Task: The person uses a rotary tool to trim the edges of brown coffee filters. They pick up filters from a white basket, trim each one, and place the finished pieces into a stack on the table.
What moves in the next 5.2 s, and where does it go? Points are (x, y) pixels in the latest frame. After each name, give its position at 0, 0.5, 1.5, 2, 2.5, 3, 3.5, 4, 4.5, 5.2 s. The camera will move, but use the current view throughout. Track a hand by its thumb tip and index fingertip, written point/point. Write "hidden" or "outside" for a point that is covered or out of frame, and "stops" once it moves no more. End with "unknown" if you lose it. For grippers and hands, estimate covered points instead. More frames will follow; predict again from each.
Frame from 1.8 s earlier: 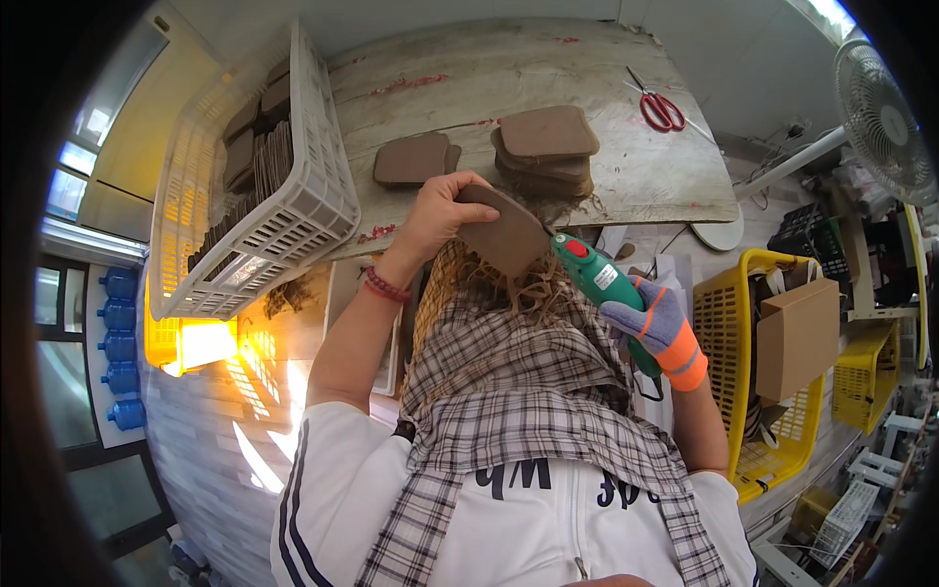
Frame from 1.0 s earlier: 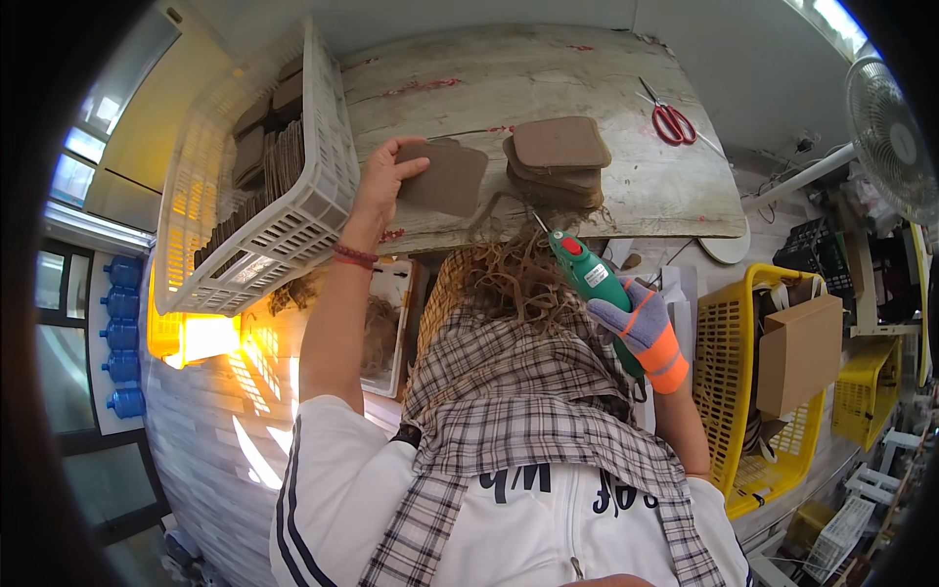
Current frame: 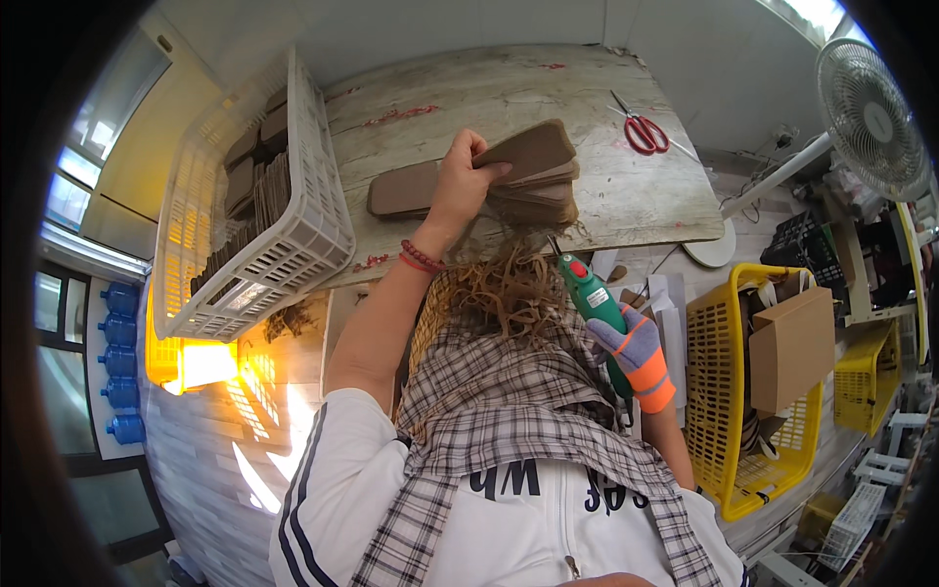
green electric trimming tool: (596, 301) (599, 264) (614, 270) (590, 324) (575, 326) (569, 328) (549, 322) (530, 292) (620, 297) (620, 316)
brown rounded piece: (525, 153) (506, 152) (508, 206) (495, 275) (485, 311) (462, 294) (469, 310) (453, 287) (407, 184) (407, 184)
bunch of brown trimmings: (509, 288) (509, 288) (509, 288) (509, 288) (509, 288) (509, 288) (509, 288) (509, 288) (510, 263) (443, 294)
left hand: (506, 165)/(488, 155) (512, 176)/(504, 161) (494, 229)/(493, 203) (475, 290)/(480, 261) (466, 316)/(473, 294) (449, 281)/(447, 268) (465, 299)/(467, 286) (440, 267)/(445, 233) (518, 305)/(538, 254) (440, 303)/(434, 280)
right hand: (589, 325)/(597, 316) (586, 286)/(593, 277) (603, 297)/(610, 281) (587, 352)/(595, 326) (574, 353)/(576, 332) (572, 353)/(575, 337) (553, 349)/(561, 328) (531, 317)/(538, 300) (612, 317)/(615, 308) (613, 335)/(617, 326)

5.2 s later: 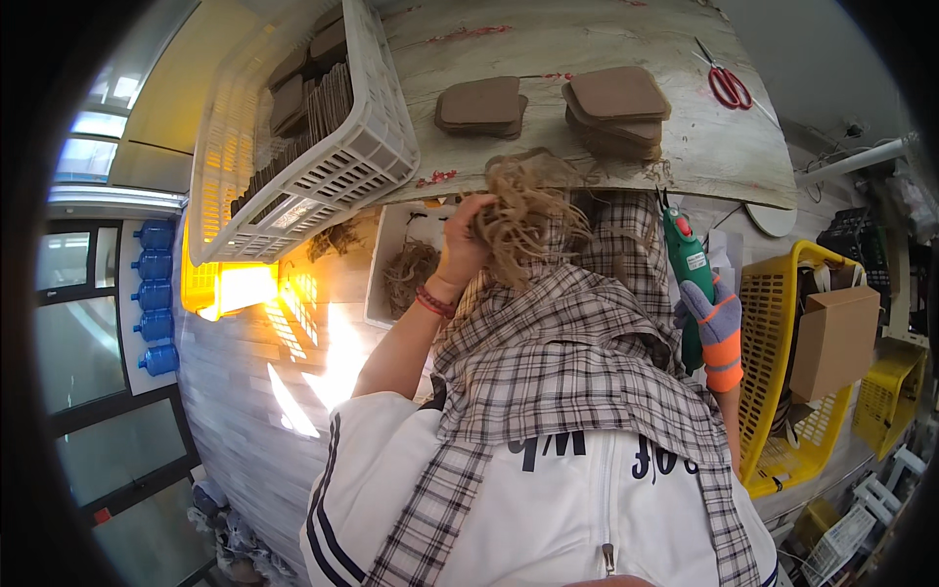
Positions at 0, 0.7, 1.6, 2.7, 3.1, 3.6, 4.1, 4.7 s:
green electric trimming tool: (693, 267) (704, 266) (676, 257) (686, 183) (702, 176) (687, 184) (688, 185) (677, 223)
brown rounded piece: (619, 92) (619, 92) (623, 91) (615, 76) (628, 110) (611, 121) (614, 127) (584, 137)
bunch of brown trimmings: (522, 217) (426, 254) hidden (421, 250) stops
left hand: (507, 227)/(503, 203) (429, 243)/(417, 250) (594, 102)/(581, 75) (609, 102)/(604, 83) (613, 134)/(607, 111) (599, 144)/(596, 122) (600, 153)/(599, 130) (559, 157)/(564, 131)
right hand: (684, 285)/(687, 276) (700, 281)/(700, 277) (666, 277)/(675, 268) (672, 200)/(676, 194) (687, 197)/(689, 190) (675, 204)/(677, 195) (676, 205)/(679, 198) (672, 249)/(679, 229)

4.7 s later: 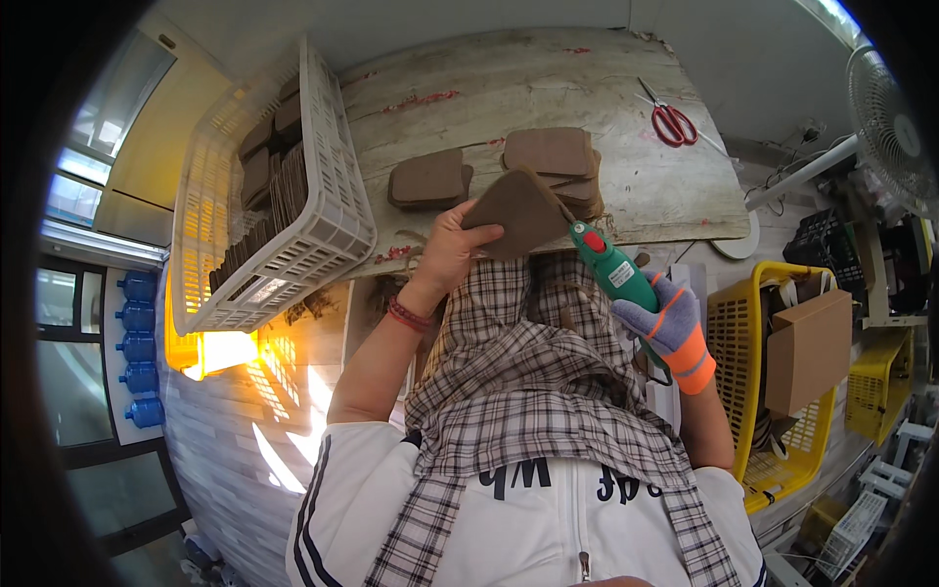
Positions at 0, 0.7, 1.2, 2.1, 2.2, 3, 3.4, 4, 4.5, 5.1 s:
green electric trimming tool: (618, 279) (604, 279) (588, 292) (600, 291) (599, 293) (608, 250) (615, 243) (640, 237) (609, 271) (601, 280)
brown rounded piece: (515, 214) (493, 244) (490, 256) (430, 177) (419, 179) stops
brown rounded piece: (549, 150) (549, 150) (549, 150) (549, 150) (549, 150) (504, 136) (533, 147) (550, 187) (515, 222) (491, 247)
left hand: (501, 228)/(506, 201) (483, 242)/(477, 222) (485, 245)/(486, 232) (430, 158)/(419, 131) (499, 148)/(492, 116) (503, 160)/(493, 142) (535, 172)/(525, 152) (541, 211)/(536, 184) (498, 234)/(505, 207) (475, 237)/(477, 223)
right hand: (612, 306)/(622, 283) (601, 306)/(605, 296) (591, 317)/(595, 304) (597, 314)/(603, 306) (598, 317)/(603, 309) (598, 278)/(606, 267) (601, 266)/(608, 254) (626, 264)/(633, 252) (604, 299)/(614, 277) (602, 306)/(606, 298)

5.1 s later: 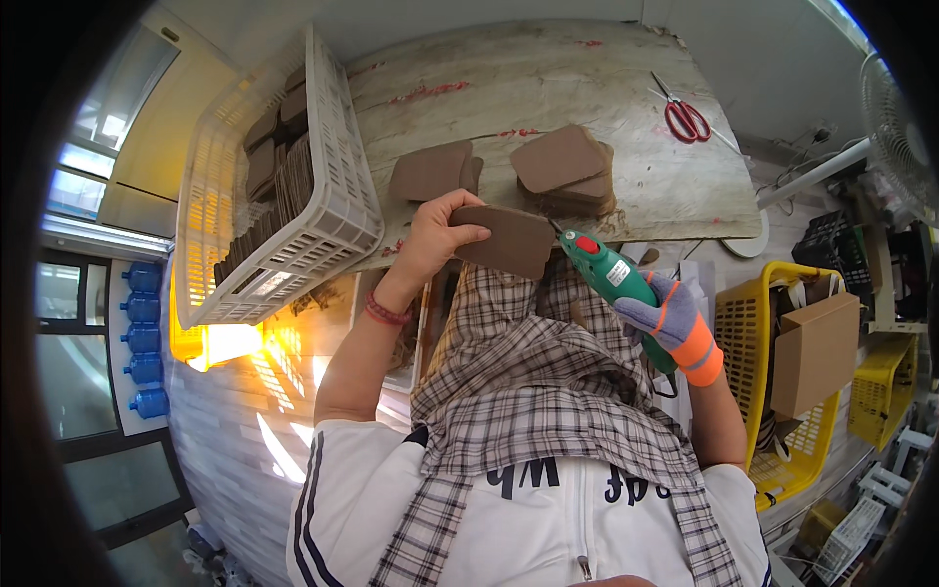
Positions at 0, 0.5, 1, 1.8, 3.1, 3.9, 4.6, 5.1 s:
green electric trimming tool: (615, 277) (598, 289) (573, 275) (615, 293) (631, 242) (653, 235) (620, 259) (613, 272)
brown rounded piece: (503, 241) (503, 257) (506, 282) (435, 168) stops
brown rounded piece: (556, 158) (556, 158) (556, 158) (561, 159) (540, 132) (562, 184) (539, 233) (501, 228)
left hand: (486, 230)/(489, 216) (497, 240)/(498, 227) (502, 250)/(509, 232) (546, 168)/(528, 137) (540, 154)/(531, 136) (553, 203)/(548, 176) (522, 244)/(531, 218) (491, 215)/(484, 201)
right hand: (615, 304)/(619, 295) (602, 315)/(607, 302) (579, 305)/(585, 290) (613, 315)/(617, 309) (621, 267)/(626, 259) (640, 262)/(646, 253) (614, 290)/(623, 273) (615, 299)/(620, 294)

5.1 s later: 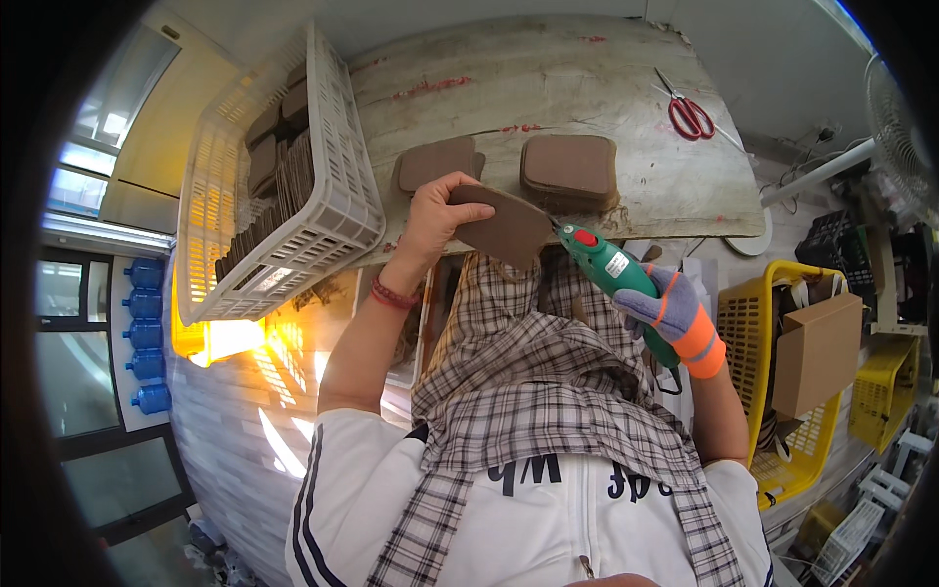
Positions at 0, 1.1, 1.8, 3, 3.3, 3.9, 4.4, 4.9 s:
green electric trimming tool: (615, 270) (594, 241) (599, 246) (642, 275) (642, 272) (630, 233) (649, 215) (660, 252)
brown rounded piece: (502, 225) (494, 221) (498, 190) (434, 164) stops
brown rounded piece: (569, 163) (569, 163) (569, 163) (569, 163) (571, 169) (535, 123) (580, 158) (559, 193)
left hand: (492, 211)/(486, 198) (480, 210)/(477, 193) (470, 194)/(464, 185) (556, 167)/(546, 132) (555, 168)/(538, 148) (538, 147)/(526, 133) (583, 183)/(567, 158) (546, 209)/(545, 185)
right hand: (616, 297)/(622, 292) (586, 273)/(594, 261) (592, 272)/(599, 265) (635, 296)/(639, 291) (635, 294)/(639, 287) (619, 255)/(625, 250) (637, 235)/(642, 236) (654, 277)/(657, 272)

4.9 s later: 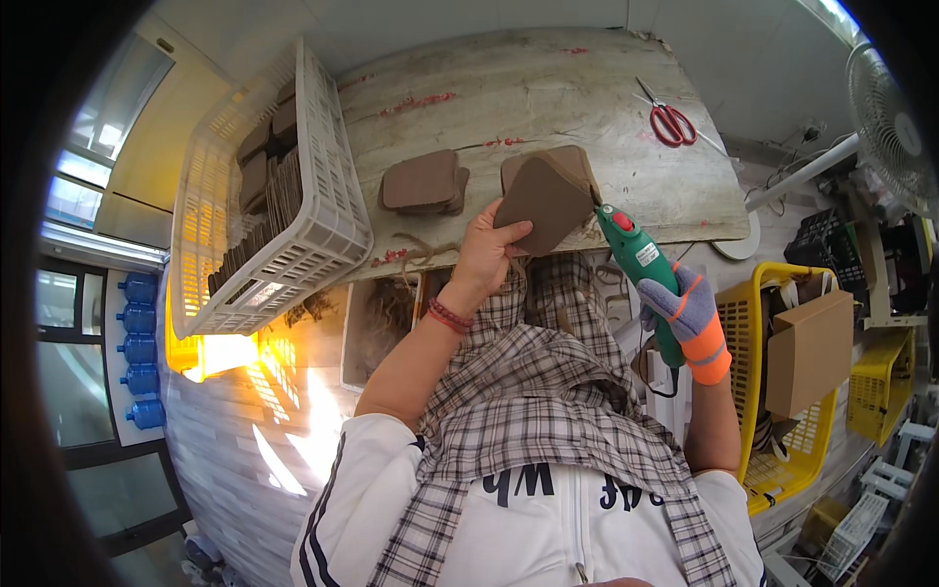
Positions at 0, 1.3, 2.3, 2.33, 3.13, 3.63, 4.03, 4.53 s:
green electric trimming tool: (644, 260) (583, 320) (594, 319) (595, 318) (607, 318) (577, 303) (576, 307) (567, 301)
brown rounded piece: (541, 205) (489, 292) (408, 203) (405, 196) (406, 182) (431, 180) (431, 177) (424, 184)
left hand: (529, 222)/(529, 197) (481, 278)/(480, 266) (387, 190)/(385, 179) (384, 181)/(382, 171) (486, 168)/(482, 130) (441, 190)/(432, 153) (436, 216)/(438, 146) (443, 216)/(409, 157)
right hand: (638, 284)/(642, 280) (588, 345)/(593, 336) (592, 344)/(600, 329) (594, 343)/(601, 328) (602, 340)/(610, 329) (576, 329)/(588, 313) (575, 331)/(586, 318) (565, 326)/(577, 311)

